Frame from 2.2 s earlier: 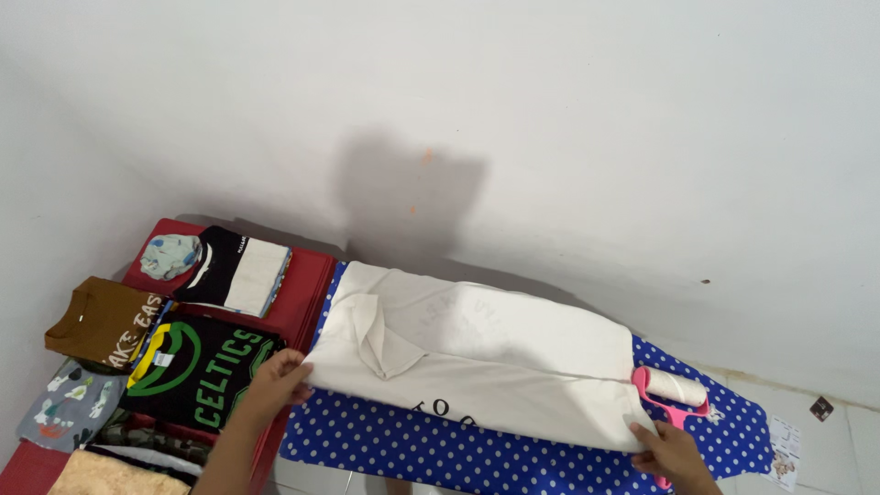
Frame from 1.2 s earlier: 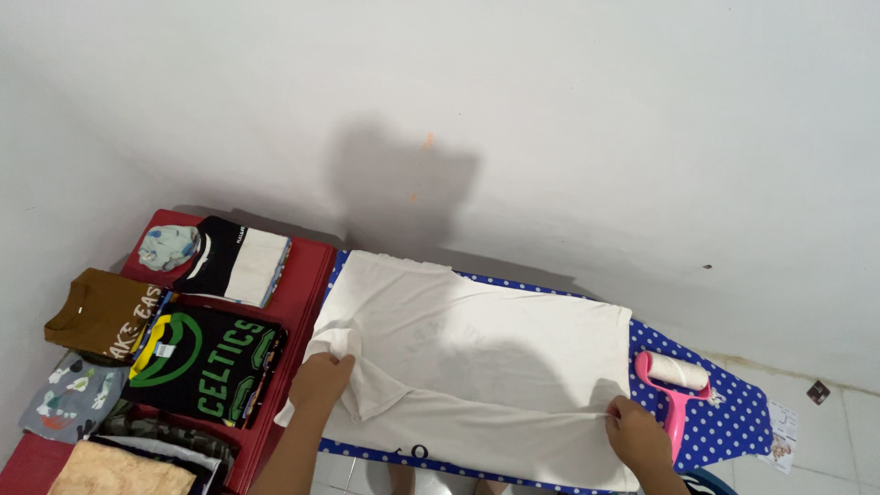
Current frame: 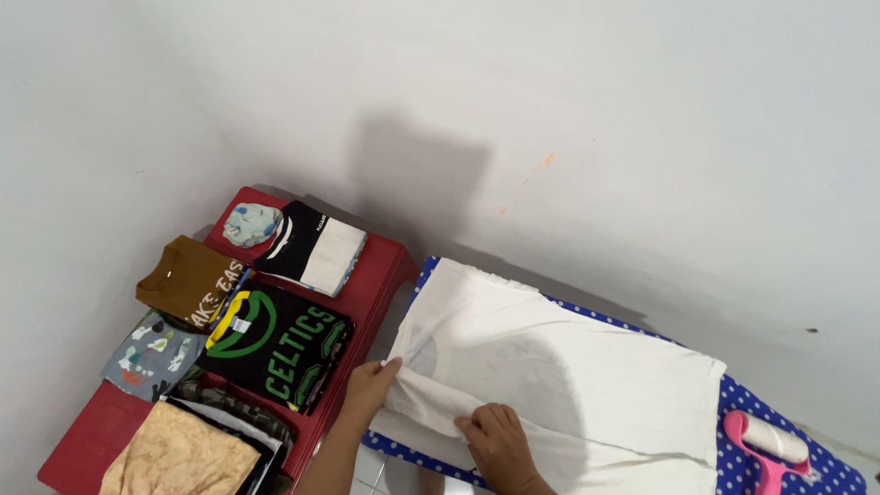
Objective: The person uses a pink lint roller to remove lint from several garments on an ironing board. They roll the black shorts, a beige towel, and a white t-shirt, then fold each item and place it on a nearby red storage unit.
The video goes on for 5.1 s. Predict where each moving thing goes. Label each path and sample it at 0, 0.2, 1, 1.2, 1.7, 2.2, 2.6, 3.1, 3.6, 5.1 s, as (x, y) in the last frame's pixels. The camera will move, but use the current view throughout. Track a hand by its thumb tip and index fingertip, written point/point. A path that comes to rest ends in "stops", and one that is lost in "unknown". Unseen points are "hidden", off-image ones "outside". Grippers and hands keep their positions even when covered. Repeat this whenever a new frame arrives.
white t-shirt with black lettering: (553, 389) (553, 389) (547, 396) (530, 398) (532, 406) (531, 393) (531, 393) (548, 383) (543, 395) (552, 416)
left hand: (399, 360)/(399, 376) (414, 382)/(407, 374) (480, 451)/(492, 431) (484, 438)/(493, 413) (492, 427)/(498, 416) (524, 467)/(525, 411) (457, 296)/(430, 263) (456, 271)/(436, 275) (427, 302)/(430, 283) (419, 361)/(422, 339)
right hand: (467, 436)/(459, 423) (470, 434)/(461, 418) (613, 453)/(612, 423) (670, 477)/(672, 444) (698, 482)/(699, 463) (646, 484)/(691, 475) (667, 383)/(677, 351) (666, 364)/(661, 351) (687, 407)/(693, 403) (496, 372)/(504, 363)

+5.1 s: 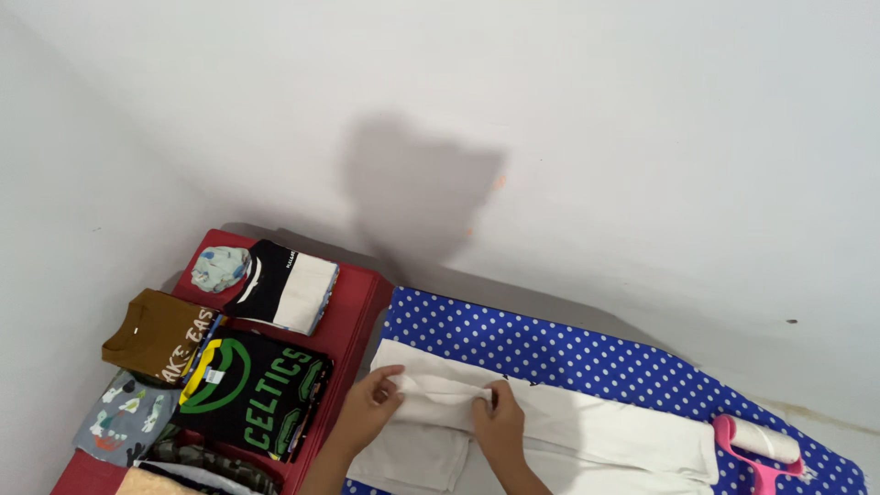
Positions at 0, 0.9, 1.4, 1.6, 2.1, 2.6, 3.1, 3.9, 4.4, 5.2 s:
pink lint roller: (762, 459) (762, 459) (762, 459) (762, 459) (762, 459) (762, 459) (762, 459) (512, 393) (414, 387) (430, 446)
left hand: (397, 399)/(399, 374) (405, 366)/(400, 365) (403, 388)/(416, 379) (400, 389)/(411, 371) (403, 390)/(395, 360) (464, 424)/(457, 380) (557, 464)/(556, 415) (409, 434)/(392, 399) (398, 440)/(374, 403) (373, 447)/(350, 410)
right hand: (479, 400)/(486, 390) (487, 403)/(489, 398) (493, 390)/(499, 384) (492, 388)/(502, 380) (486, 396)/(499, 388) (555, 426)/(594, 406) (639, 446)/(678, 423) (549, 414)/(536, 393) (448, 400)/(427, 379) (468, 450)/(443, 433)

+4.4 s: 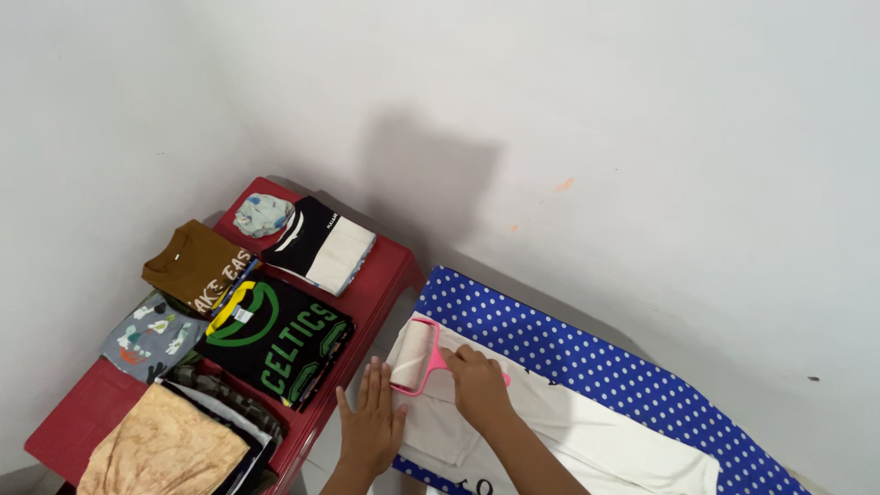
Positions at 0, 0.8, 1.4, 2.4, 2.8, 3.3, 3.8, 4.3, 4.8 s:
white t-shirt with black lettering: (543, 437) (543, 437) (543, 437) (543, 437) (543, 437) (530, 455) (498, 424) (463, 403) (459, 398)
pink lint roller: (426, 357) (433, 414) (573, 476) outside (760, 490) stops
left hand: (400, 406)/(384, 366) (378, 406)/(362, 367) (425, 418)/(403, 374) (586, 470)/(571, 415) outside/(611, 466) (625, 484)/(600, 444) (476, 385)/(490, 372) (385, 345)/(410, 347) (407, 376)/(397, 341)
right hand: (456, 376)/(440, 353) (468, 426)/(446, 406) outside/(584, 465) outside outside (660, 488)/(663, 486) (530, 397)/(531, 380) (424, 366)/(438, 352) (475, 382)/(481, 358)

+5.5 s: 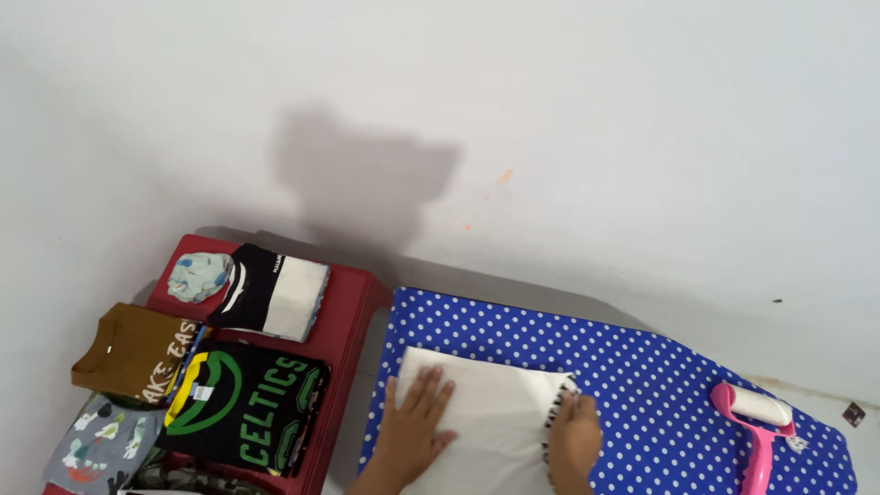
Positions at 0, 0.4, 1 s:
white t-shirt with black lettering: (481, 426) (569, 440) (568, 447)
left hand: (455, 432)/(449, 383) outside/(517, 404) outside/(499, 390)
right hand: (567, 396)/(571, 406) (655, 403)/(665, 385) (731, 455)/(754, 449)

